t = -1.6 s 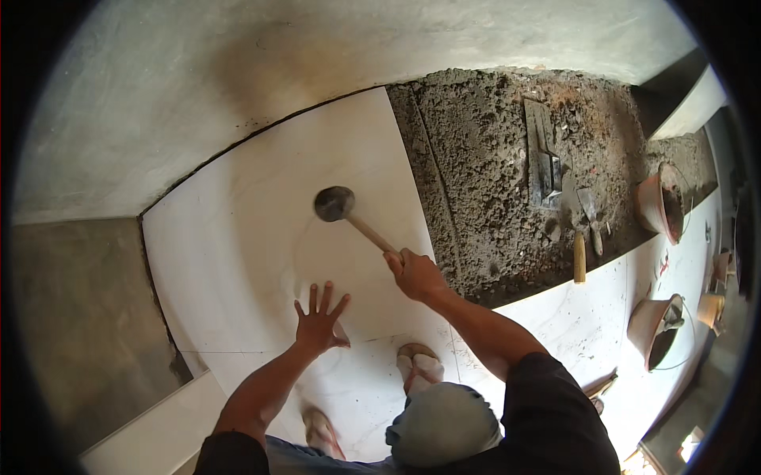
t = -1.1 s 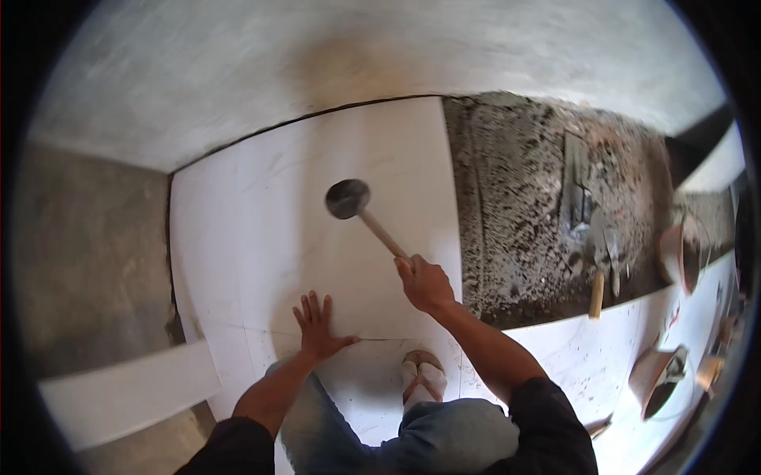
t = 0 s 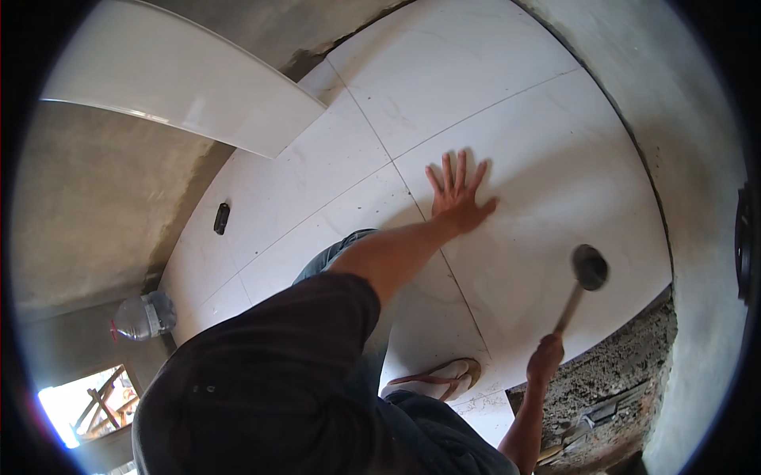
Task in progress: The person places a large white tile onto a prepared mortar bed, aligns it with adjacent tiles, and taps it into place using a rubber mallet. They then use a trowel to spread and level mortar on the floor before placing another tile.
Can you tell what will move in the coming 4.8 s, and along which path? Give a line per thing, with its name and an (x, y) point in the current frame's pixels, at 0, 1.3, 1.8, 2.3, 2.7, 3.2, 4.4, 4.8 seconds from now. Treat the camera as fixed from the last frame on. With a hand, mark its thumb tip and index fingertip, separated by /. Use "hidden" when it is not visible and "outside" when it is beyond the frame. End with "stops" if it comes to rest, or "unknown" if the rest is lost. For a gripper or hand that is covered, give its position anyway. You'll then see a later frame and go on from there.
black rubber mallet with wooden handle: (579, 290) (569, 309) (571, 316) (513, 426) (479, 436) (484, 440) stops
small flat-bladed scraper trowel: (566, 449) (566, 449) (566, 449) (566, 449) (566, 449) (558, 452) (658, 302) (655, 299)
right hand: (559, 334)/(543, 344) (549, 346)/(531, 355) (538, 347)/(526, 356) (474, 435)/(465, 436) (444, 436)/(435, 442) (546, 451)/(549, 454) (651, 314)/(653, 313) (644, 308)/(645, 309)

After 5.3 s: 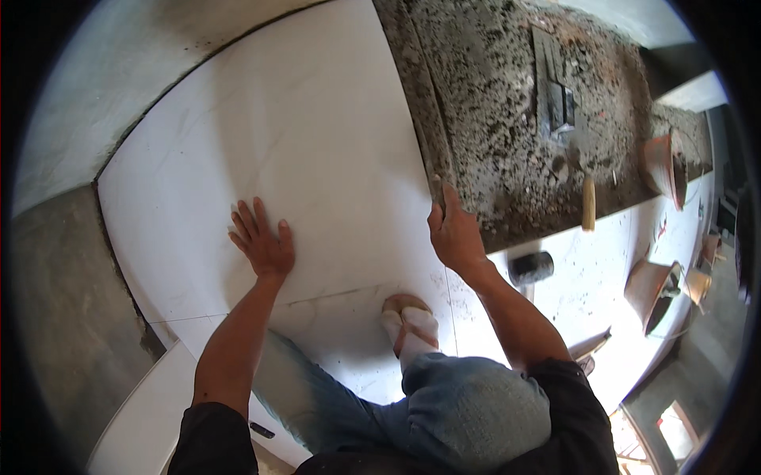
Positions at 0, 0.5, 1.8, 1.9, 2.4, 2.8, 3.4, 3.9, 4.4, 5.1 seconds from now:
small flat-bladed scraper trowel: (440, 192) (456, 274) (453, 235) (450, 233) (457, 199) (452, 165) (451, 142) (438, 129) (423, 99) (430, 72)
right hand: (433, 206)/(445, 182) (447, 287)/(459, 260) (486, 225)/(487, 231) (480, 227)/(484, 232) (482, 176)/(486, 190) (488, 145)/(488, 155) (503, 130)/(501, 138) (459, 121)/(468, 134) (446, 93)/(450, 107) (454, 63)/(458, 80)

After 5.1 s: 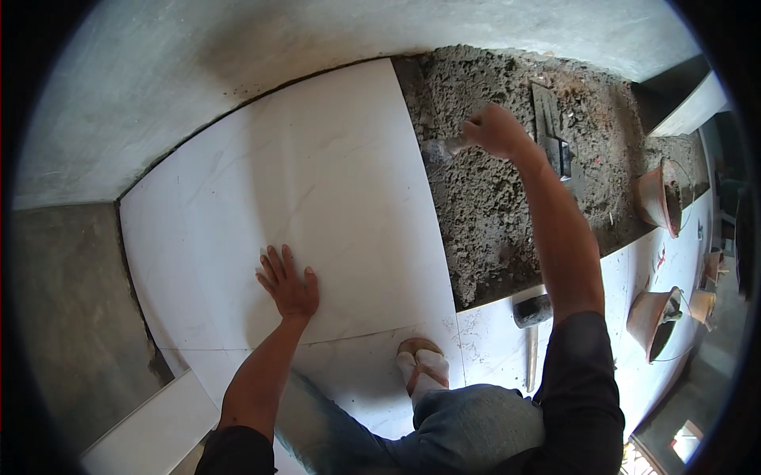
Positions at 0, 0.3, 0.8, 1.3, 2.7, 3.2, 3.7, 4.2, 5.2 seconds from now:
black rubber mallet with wooden handle: (533, 329) (533, 329) (533, 329) (533, 329) (533, 329) (533, 329) (532, 320) (347, 263) (338, 228)
small flat-bladed scraper trowel: (448, 147) (445, 141) (439, 123) (438, 107) (425, 58) (553, 221) (550, 214) stops
right hand: (464, 129)/(468, 143) (456, 121)/(463, 135) (447, 100)/(458, 111) (451, 87)/(464, 98) (432, 36)/(445, 42) (565, 228)/(567, 233) (526, 334)/(536, 333) (394, 294)/(391, 279) (387, 248)/(403, 244)

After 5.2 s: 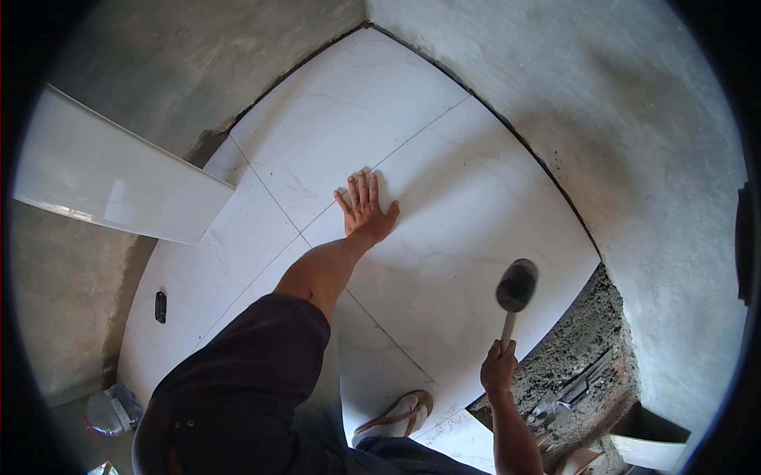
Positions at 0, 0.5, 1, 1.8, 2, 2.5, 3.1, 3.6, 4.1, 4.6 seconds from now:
black rubber mallet with wooden handle: (511, 312) (506, 282) (487, 268) (498, 218) (501, 208) (501, 202) (495, 229) (497, 242) (503, 250) (480, 264)
right hand: (495, 341)/(499, 348) (496, 317)/(496, 327) (488, 309)/(495, 319) (494, 273)/(501, 283) (499, 261)/(505, 273) (501, 249)/(508, 262) (507, 269)/(514, 283) (505, 277)/(515, 292) (506, 291)/(516, 304) (489, 288)/(496, 300)

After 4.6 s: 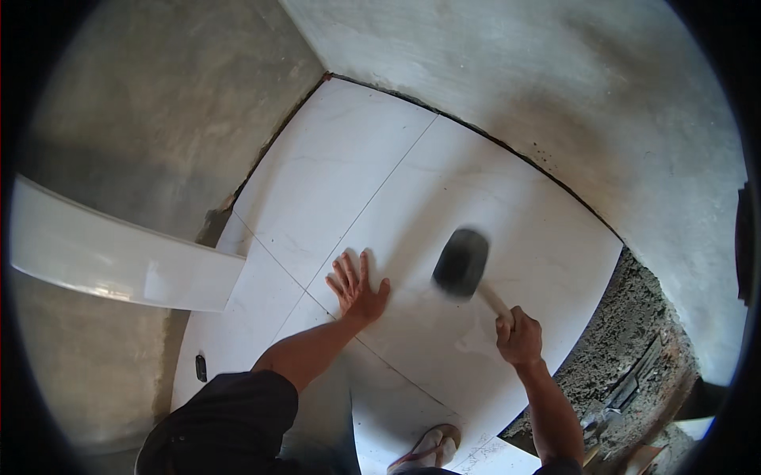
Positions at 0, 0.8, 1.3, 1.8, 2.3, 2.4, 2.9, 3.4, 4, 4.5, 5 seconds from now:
black rubber mallet with wooden handle: (482, 287) (438, 241) (457, 253) (469, 253) (452, 227) (455, 233) (461, 225) (470, 216) (466, 178) (485, 185) (455, 163)
left hand: (385, 280)/(361, 251) (387, 258)/(363, 230) stops
right hand: (497, 311)/(509, 321) (466, 269)/(484, 280) (478, 285)/(495, 294) (488, 291)/(502, 301) (472, 273)/(489, 282) (468, 269)/(483, 278) (473, 255)/(487, 267) (486, 249)/(498, 258) (478, 238)/(487, 249) (494, 220)/(492, 246) (468, 228)/(478, 235)

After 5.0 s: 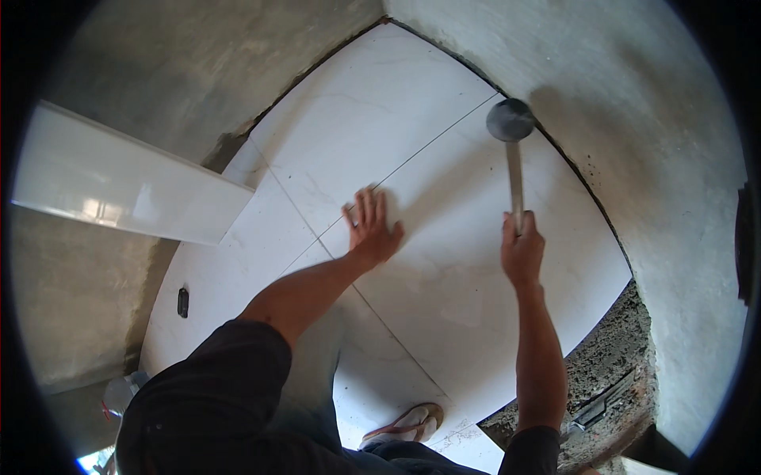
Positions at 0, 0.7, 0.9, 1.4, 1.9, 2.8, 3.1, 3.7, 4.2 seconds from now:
black rubber mallet with wooden handle: (512, 147) (503, 179) (508, 183) (515, 162) (520, 196) (536, 246) (520, 249) (545, 290) (581, 289)
left hand: (399, 224)/(381, 191) (453, 174)/(444, 144) unknown
right hand: (509, 216)/(514, 226) (510, 225)/(515, 236) (514, 228)/(517, 239) (503, 222)/(503, 237) (487, 241)/(485, 259) (487, 280)/(479, 292) (483, 287)/(474, 302) (503, 315)/(492, 326) (554, 334)/(547, 345)

